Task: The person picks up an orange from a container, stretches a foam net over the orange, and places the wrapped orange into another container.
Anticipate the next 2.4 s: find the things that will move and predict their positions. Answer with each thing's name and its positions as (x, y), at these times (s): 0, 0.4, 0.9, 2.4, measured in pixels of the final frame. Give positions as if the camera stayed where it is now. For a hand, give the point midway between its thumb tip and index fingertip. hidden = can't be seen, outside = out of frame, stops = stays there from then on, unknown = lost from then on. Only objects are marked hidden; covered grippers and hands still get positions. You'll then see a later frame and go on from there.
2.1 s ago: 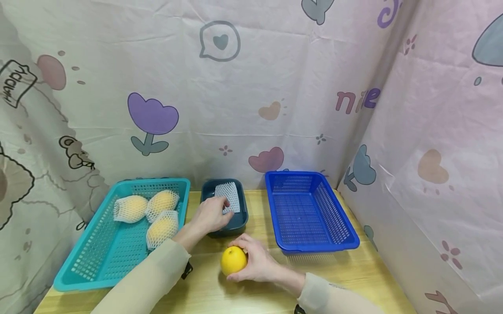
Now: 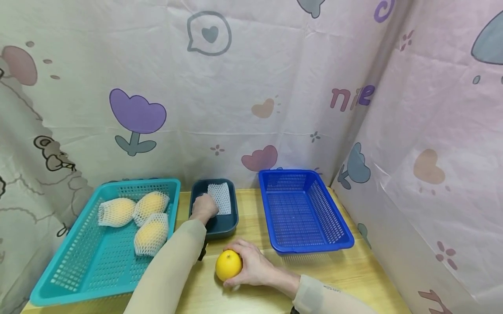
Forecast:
white foam net: (220, 198) (219, 194) (223, 185) (227, 194)
left hand: (205, 208) (203, 204) (202, 196) (220, 213)
right hand: (217, 272) (217, 270) (219, 269) (227, 225)

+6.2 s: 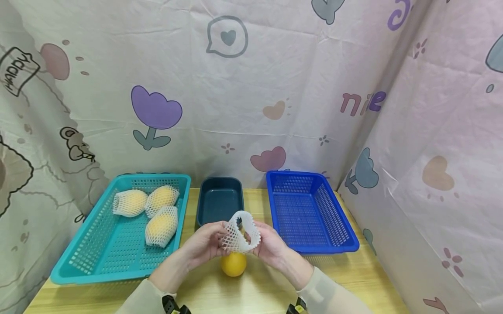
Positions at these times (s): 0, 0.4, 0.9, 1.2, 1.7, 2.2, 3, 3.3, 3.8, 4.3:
orange: (233, 263) (233, 263) (233, 263) (233, 263) (233, 263) (233, 263) (234, 262) (235, 260) (235, 251) (233, 246)
white foam net: (240, 233) (241, 234) (234, 238) (233, 246) (234, 254) (233, 261) (234, 260) (235, 259) (234, 250) (232, 246)
left hand: (225, 232) (222, 231) (217, 237) (217, 247) (217, 254) (214, 258) (217, 262) (222, 259) (224, 254) (223, 252)
right hand: (239, 229) (238, 231) (239, 238) (239, 242) (240, 250) (241, 258) (241, 259) (239, 257) (240, 251) (240, 245)

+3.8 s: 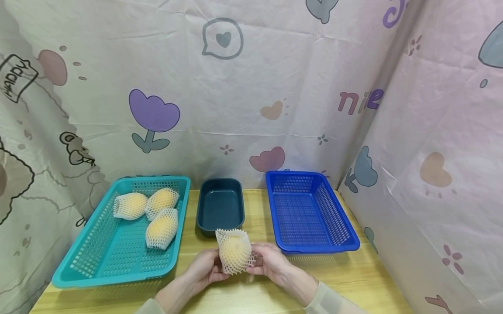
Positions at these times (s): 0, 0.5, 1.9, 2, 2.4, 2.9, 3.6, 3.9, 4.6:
orange: (235, 251) (232, 247) (230, 242) (230, 241) (228, 241) (222, 240) (194, 223) (180, 219) (133, 213)
white foam net: (234, 251) (232, 247) (231, 244) (230, 243) (229, 244) (223, 240) (196, 221) (182, 217) (135, 211)
left hand: (224, 254) (223, 253) (229, 246) (228, 245) (227, 247) (221, 238) (194, 222) (179, 217) (125, 210)
right hand: (240, 251) (240, 245) (237, 244) (236, 245) (232, 249) (229, 259) (218, 258) (209, 260) (182, 266)

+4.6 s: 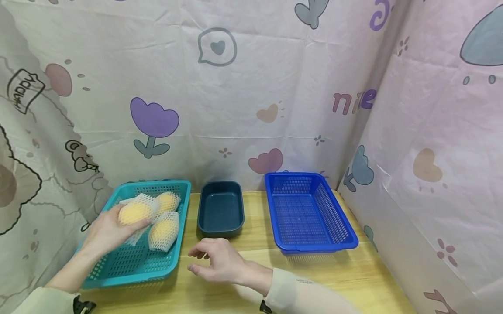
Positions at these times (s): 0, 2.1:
right hand: (183, 265) (169, 269)

